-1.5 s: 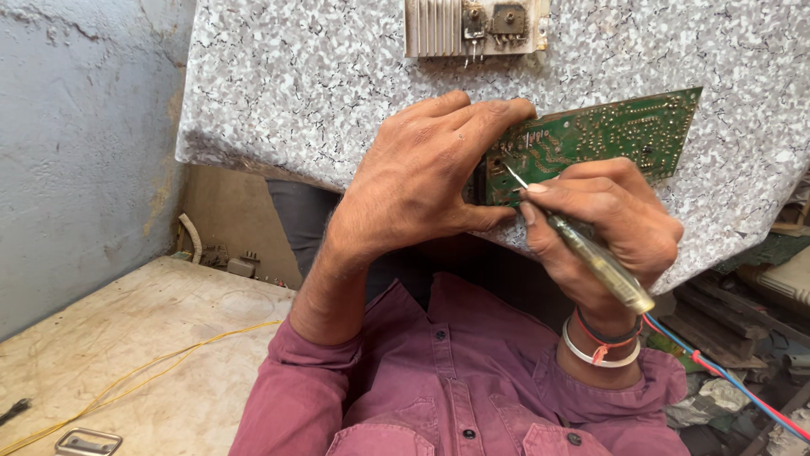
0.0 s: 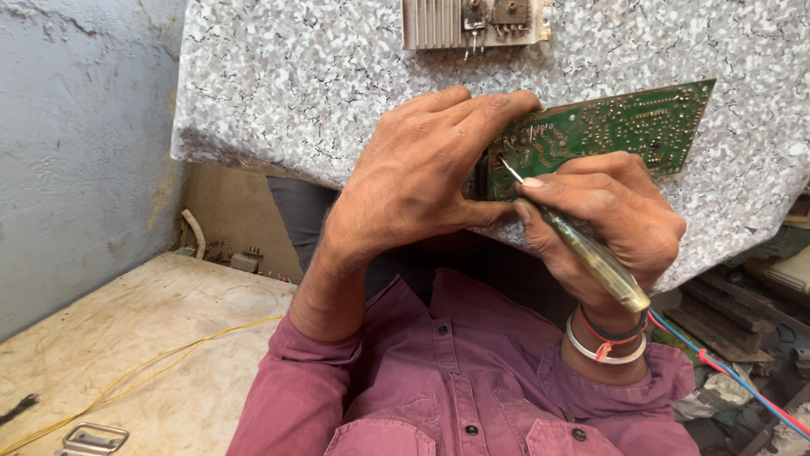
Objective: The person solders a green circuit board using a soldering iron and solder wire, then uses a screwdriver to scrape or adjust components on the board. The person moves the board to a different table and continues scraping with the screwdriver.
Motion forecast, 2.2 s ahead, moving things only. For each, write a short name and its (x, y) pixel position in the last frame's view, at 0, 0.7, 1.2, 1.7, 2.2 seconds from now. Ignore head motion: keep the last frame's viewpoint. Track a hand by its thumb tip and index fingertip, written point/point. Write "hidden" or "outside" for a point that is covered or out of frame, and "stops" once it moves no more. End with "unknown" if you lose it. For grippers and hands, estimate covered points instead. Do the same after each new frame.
green circuit board: (600, 137) (600, 134) (601, 121) stops
screwdriver with clear yellowish handle: (577, 239) (628, 234) (594, 236) stops
left hand: (513, 203)/(529, 96) (511, 200)/(530, 77) (514, 194)/(523, 72) stops
right hand: (518, 198)/(535, 182) (567, 182)/(584, 178) (536, 188)/(552, 181) (544, 184)/(560, 175) (546, 179)/(564, 170)

